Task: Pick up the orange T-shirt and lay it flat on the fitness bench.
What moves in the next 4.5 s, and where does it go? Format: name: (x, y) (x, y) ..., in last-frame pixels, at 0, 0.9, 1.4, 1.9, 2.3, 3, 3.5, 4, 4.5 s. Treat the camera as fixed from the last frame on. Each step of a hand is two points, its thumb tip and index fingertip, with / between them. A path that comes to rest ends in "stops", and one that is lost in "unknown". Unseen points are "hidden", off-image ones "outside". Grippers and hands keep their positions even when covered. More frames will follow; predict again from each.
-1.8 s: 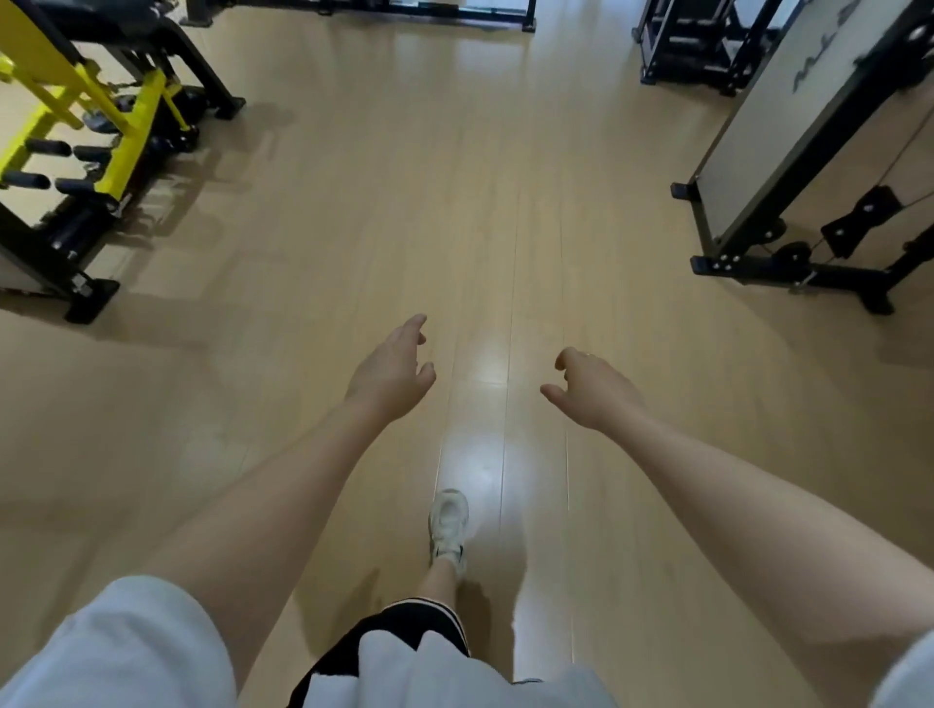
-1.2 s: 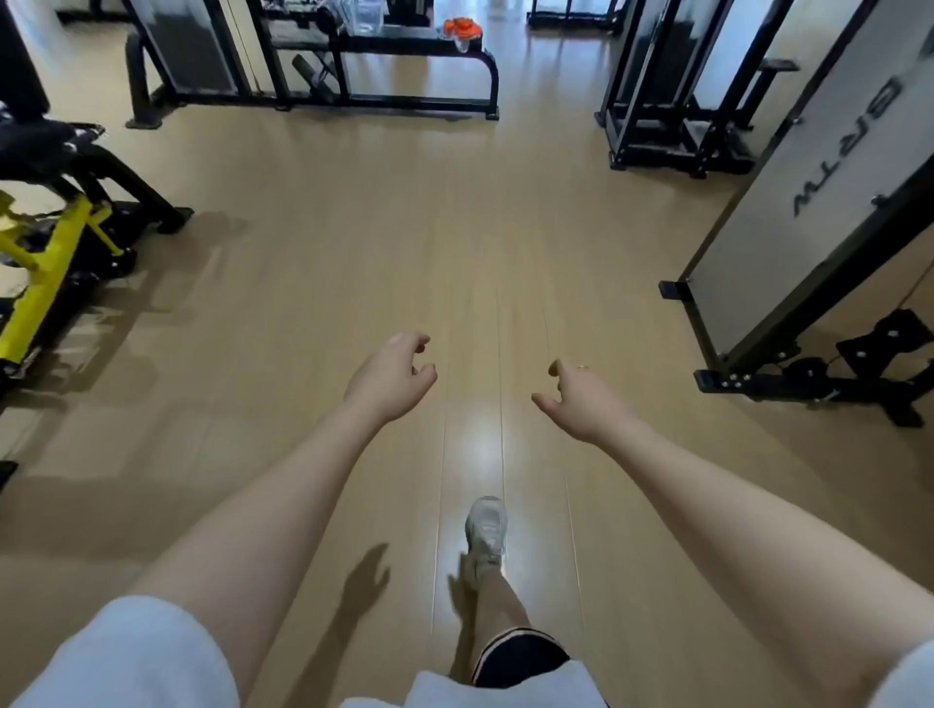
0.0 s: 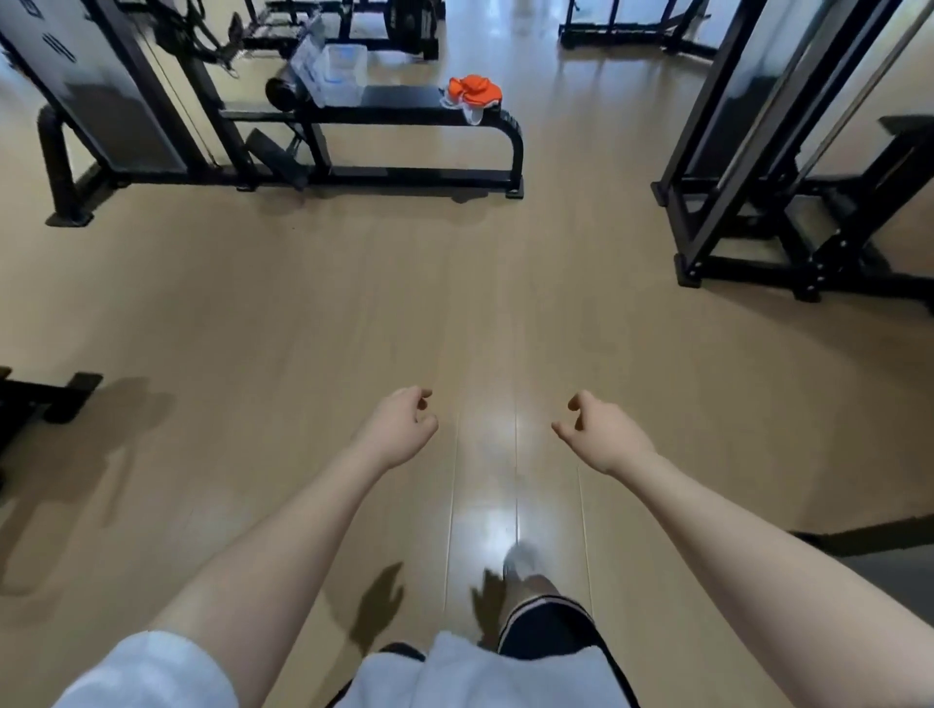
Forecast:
orange sleeveless T-shirt: (474, 90) (474, 90) (474, 90) (474, 90) (473, 89) (481, 120) (475, 47) (497, 8) outside
left hand: (431, 418)/(428, 393) (458, 74)/(456, 72) (456, 21)/(457, 21) outside (446, 12)/(449, 17) (442, 64)/(444, 69) outside/(471, 0) outside outside
right hand: (555, 418)/(573, 405) (520, 90)/(528, 93) (510, 31)/(516, 37) (489, 9)/(488, 18) (481, 36)/(476, 45) (460, 76)/(462, 82) outside outside outside

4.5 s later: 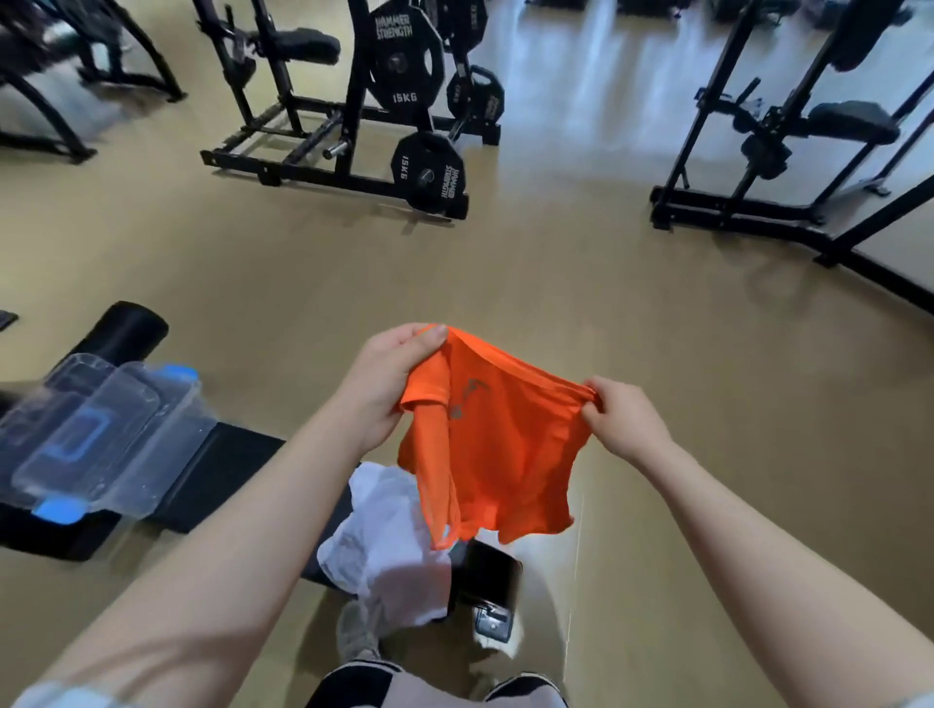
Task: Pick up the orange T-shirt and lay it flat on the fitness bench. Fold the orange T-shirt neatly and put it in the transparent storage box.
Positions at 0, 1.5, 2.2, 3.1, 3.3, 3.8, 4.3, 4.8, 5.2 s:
orange sleeveless T-shirt: (496, 441) (535, 436) (573, 502) (305, 494) (268, 490) (287, 506) (312, 517) (341, 513) (364, 521)
left hand: (447, 332)/(453, 343) (468, 481)/(458, 493) (530, 489)/(564, 479) (175, 476)/(165, 495) (135, 472)/(116, 498) (156, 508)/(153, 519) (301, 528)/(281, 509) (363, 548)/(341, 548) (397, 627)/(412, 618)
right hand: (592, 403)/(580, 407) (597, 323)/(596, 309) (644, 373)/(643, 373) (292, 376)/(301, 387) (248, 381)/(256, 387) (253, 423)/(256, 413) (317, 499)/(323, 480) (440, 483)/(445, 471) (473, 513)/(472, 508)

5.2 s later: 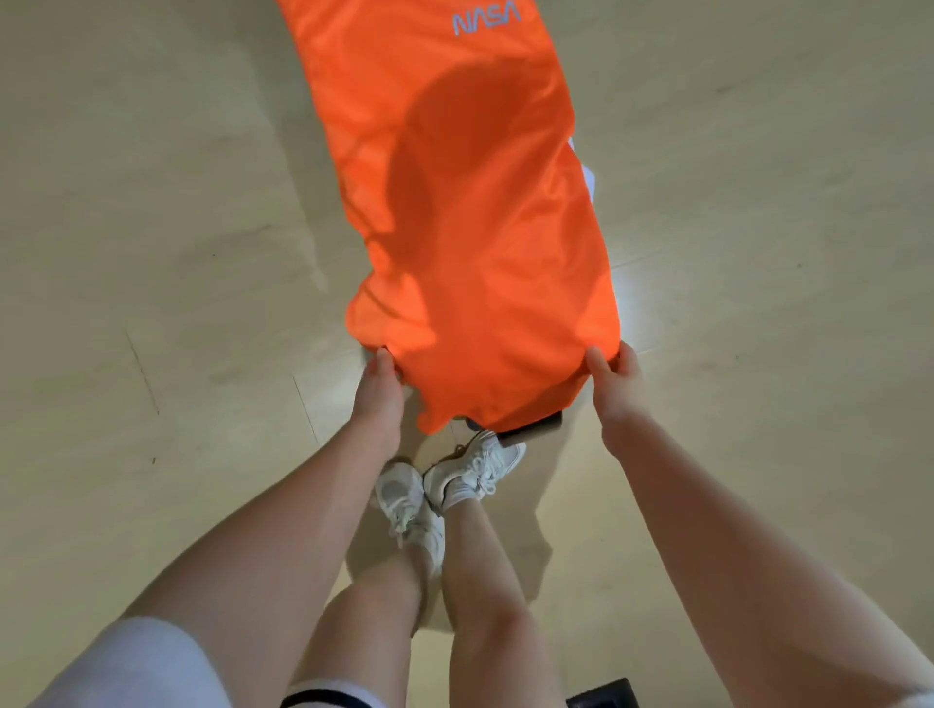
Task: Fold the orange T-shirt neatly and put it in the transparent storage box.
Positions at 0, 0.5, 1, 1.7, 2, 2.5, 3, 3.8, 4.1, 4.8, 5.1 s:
orange sleeveless T-shirt: (467, 190) (472, 230) (446, 227) (429, 229) (404, 207) (411, 140) (464, 106) outside (418, 57) (418, 58) (414, 41)
left hand: (381, 345)/(406, 352) (397, 412)/(406, 418) (470, 439)/(549, 456) (334, 445)/(338, 426) (265, 426)/(255, 369) (265, 361)/(268, 327) (251, 398)/(235, 393) outside outside outside (463, 89)/(473, 75)
right hand: (589, 350)/(592, 340) (553, 421)/(557, 408) (597, 454)/(584, 427) (648, 429)/(671, 390) (714, 410)/(671, 356) (771, 322)/(723, 321) outside/(930, 199) outside outside outside (566, 68)/(549, 100)

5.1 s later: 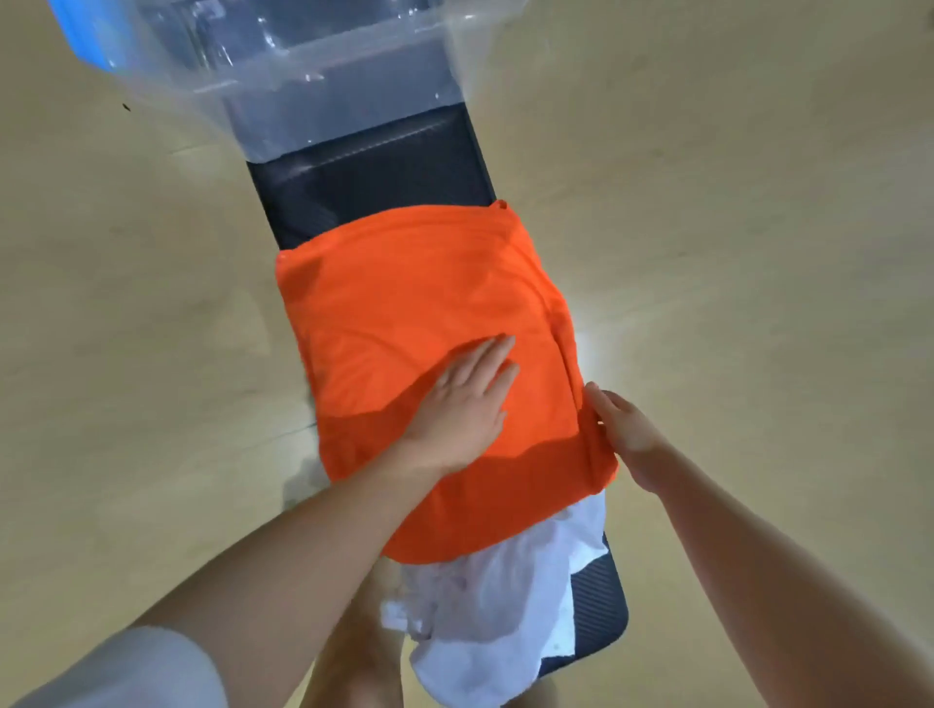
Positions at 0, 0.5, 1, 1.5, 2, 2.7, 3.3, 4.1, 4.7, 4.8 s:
orange sleeveless T-shirt: (445, 377) (456, 376) (465, 375) (479, 378) (467, 374) (457, 384) (452, 385) (453, 376) (437, 386) (440, 384)
left hand: (494, 424)/(497, 387) (568, 478)/(539, 401) (568, 489)/(537, 407) (566, 480)/(536, 405) (563, 482)/(542, 395) (499, 348)/(472, 253) (518, 338)/(535, 271) (385, 331)/(387, 263) (301, 317)/(289, 273) (303, 303)/(285, 276)
right hand: (583, 382)/(568, 408) (618, 459)/(611, 465) (634, 434)/(641, 431) (653, 434)/(648, 438) (634, 419)/(626, 397) (562, 292)/(555, 303) (566, 404)/(579, 422) (439, 502)/(492, 473) (394, 547)/(410, 552) (393, 538)/(409, 546)

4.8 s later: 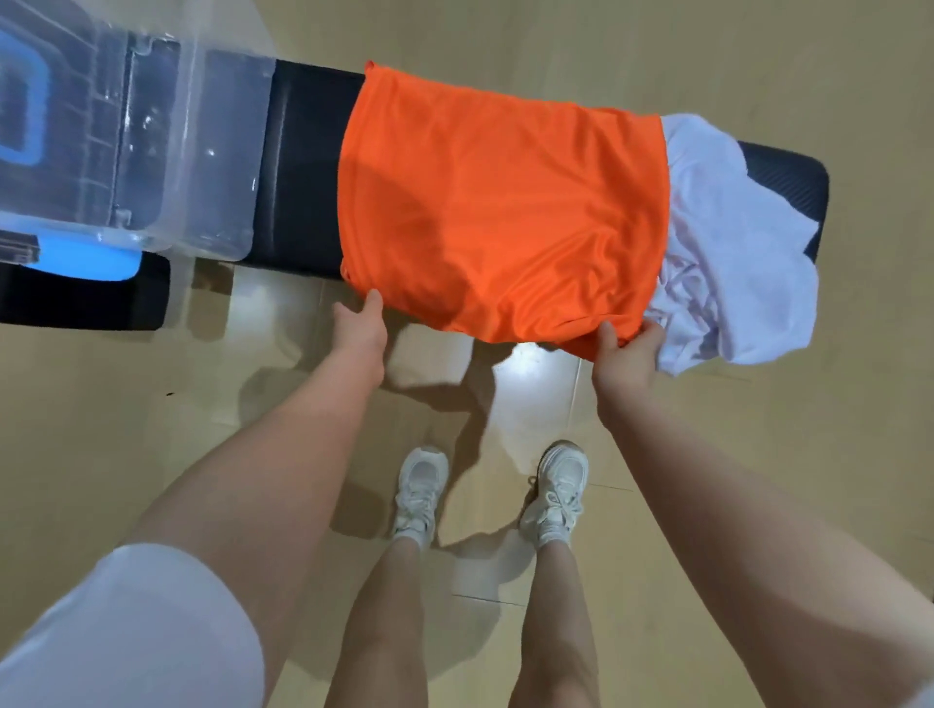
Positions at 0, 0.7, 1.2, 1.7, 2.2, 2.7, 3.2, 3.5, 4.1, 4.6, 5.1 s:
orange sleeveless T-shirt: (501, 212) (490, 225) (490, 226) (492, 235) (491, 237) (491, 218) (493, 215) (492, 222) (498, 291) (499, 292) (495, 271)
left hand: (376, 286)/(349, 301) (385, 275)/(400, 280) (377, 281)/(390, 282) (386, 295)/(386, 290) (386, 310)/(383, 311) (443, 301)/(442, 242) (398, 289)/(382, 288) (417, 302)/(420, 294) (389, 384)/(360, 384) (394, 420)/(379, 369) (568, 389)/(562, 343)
right hand: (605, 323)/(622, 321) (643, 346)/(621, 323) (599, 354)/(614, 321) (646, 361)/(646, 356) (597, 420)/(588, 405) (506, 323)/(530, 273) (589, 342)/(620, 331) (577, 343)/(586, 337) (624, 420)/(643, 427) (623, 453)/(628, 419) (602, 376)/(589, 373)

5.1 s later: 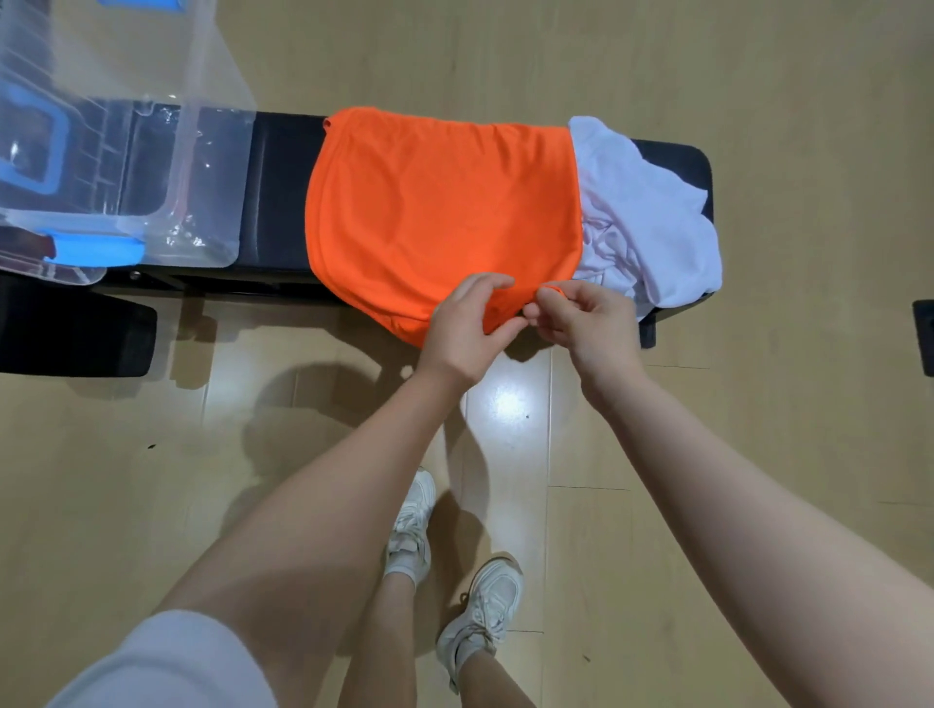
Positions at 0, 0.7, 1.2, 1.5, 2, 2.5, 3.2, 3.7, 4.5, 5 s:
orange sleeveless T-shirt: (442, 219) (446, 206) (466, 376) (418, 436) (412, 159) (408, 170) (398, 165) (397, 156) (389, 174) (390, 220)
left hand: (518, 317)/(508, 282) (438, 296)/(439, 288) (412, 339)/(416, 293) (330, 239)/(330, 241) (337, 106)/(342, 103) (365, 120)/(367, 100) (336, 66)/(332, 69) (354, 66)/(345, 72) (272, 138)/(288, 128) (288, 306)/(303, 295)
right hand: (541, 292)/(531, 294) (592, 273)/(584, 280) (724, 199)/(716, 209) (683, 98)/(667, 105) (524, 27)/(518, 35) (505, 57)/(501, 48) (503, 51)/(498, 39) (511, 44)/(508, 33) (517, 127)/(517, 131) (491, 303)/(491, 294)

